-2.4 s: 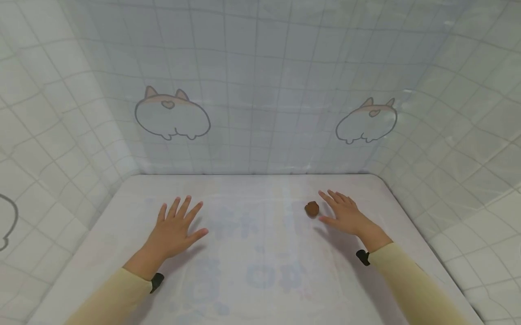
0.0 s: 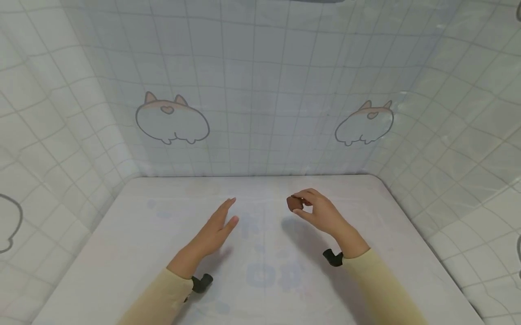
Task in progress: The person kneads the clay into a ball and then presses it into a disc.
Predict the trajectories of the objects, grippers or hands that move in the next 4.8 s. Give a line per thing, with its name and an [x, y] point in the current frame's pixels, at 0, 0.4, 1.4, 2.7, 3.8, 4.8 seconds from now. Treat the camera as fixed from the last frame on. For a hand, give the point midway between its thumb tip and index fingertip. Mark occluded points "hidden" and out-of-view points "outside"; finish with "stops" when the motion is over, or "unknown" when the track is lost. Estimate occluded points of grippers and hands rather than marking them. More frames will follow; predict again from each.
brown lump of clay: [295, 203] [284, 201] [256, 215] [259, 230] [265, 227] [261, 224]
left hand: [228, 209] [231, 202] [237, 194] [235, 198] [254, 198] [242, 184]
right hand: [287, 205] [276, 203] [247, 218] [262, 191] [269, 193] [266, 206]

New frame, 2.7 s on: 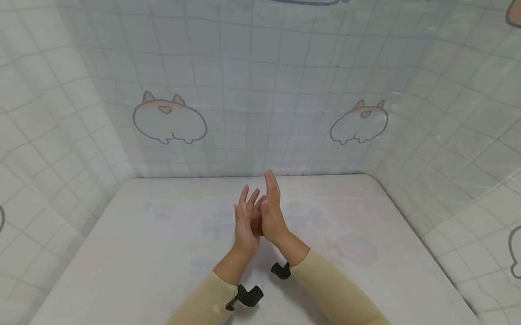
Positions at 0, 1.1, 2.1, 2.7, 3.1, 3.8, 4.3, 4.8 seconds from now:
brown lump of clay: [256, 225] [262, 222] [259, 219] [266, 220] [267, 214] [260, 215] [261, 221] [265, 222]
left hand: [233, 194] [252, 195] [240, 180] [251, 195] [249, 193] [241, 181] [249, 182] [255, 192]
right hand: [259, 187] [266, 187] [263, 201] [274, 184] [268, 177] [261, 198] [266, 205] [269, 197]

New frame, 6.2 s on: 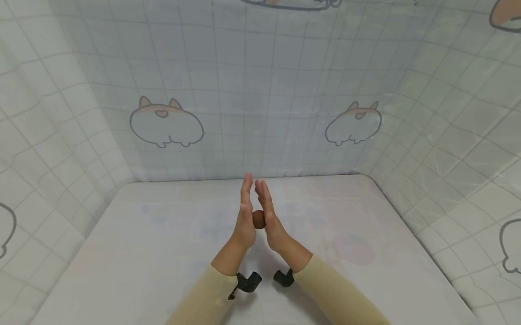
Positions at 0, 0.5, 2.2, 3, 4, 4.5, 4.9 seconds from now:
left hand: [237, 189] [243, 189] [245, 193] [226, 187] [241, 195] [238, 201] [232, 191]
right hand: [260, 197] [263, 198] [239, 197] [248, 194] [246, 203] [254, 190] [253, 200]

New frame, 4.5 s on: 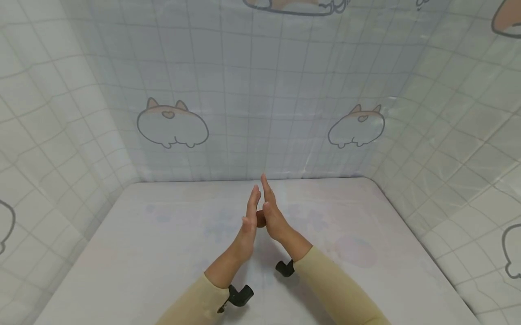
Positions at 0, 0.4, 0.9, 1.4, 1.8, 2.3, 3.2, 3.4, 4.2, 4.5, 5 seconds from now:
left hand: [243, 201] [236, 191] [232, 184] [242, 194] [249, 203] [236, 195] [243, 193] [247, 197] [235, 187] [233, 182] [244, 193]
right hand: [258, 190] [257, 200] [252, 212] [256, 200] [260, 187] [253, 198] [251, 202] [255, 193] [251, 199] [250, 207] [260, 197]

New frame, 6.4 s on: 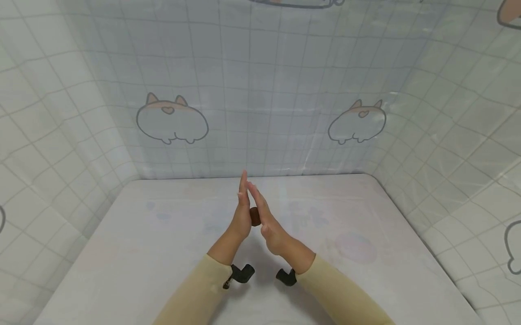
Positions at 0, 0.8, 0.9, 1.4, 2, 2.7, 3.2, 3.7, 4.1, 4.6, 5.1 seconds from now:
brown lump of clay: [256, 216] [265, 215] [265, 215] [260, 214] [259, 218] [269, 221] [263, 218] [257, 219] [256, 220] [263, 219] [261, 217]
left hand: [235, 181] [250, 197] [249, 197] [239, 187] [243, 185] [256, 200] [245, 194] [235, 185] [238, 184] [249, 194] [240, 194]
right hand: [252, 206] [262, 182] [261, 181] [261, 194] [261, 203] [270, 185] [260, 190] [255, 200] [256, 204] [262, 186] [257, 184]

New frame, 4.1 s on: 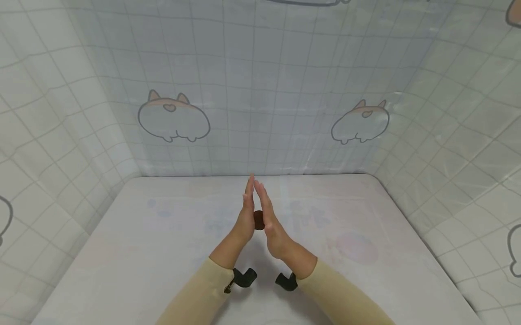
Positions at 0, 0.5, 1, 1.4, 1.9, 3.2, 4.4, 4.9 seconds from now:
left hand: [241, 184] [252, 195] [242, 194] [227, 188] [226, 183] [247, 202] [239, 190] [251, 199]
right hand: [259, 204] [265, 187] [260, 185] [252, 196] [251, 207] [264, 187] [259, 200] [266, 189]

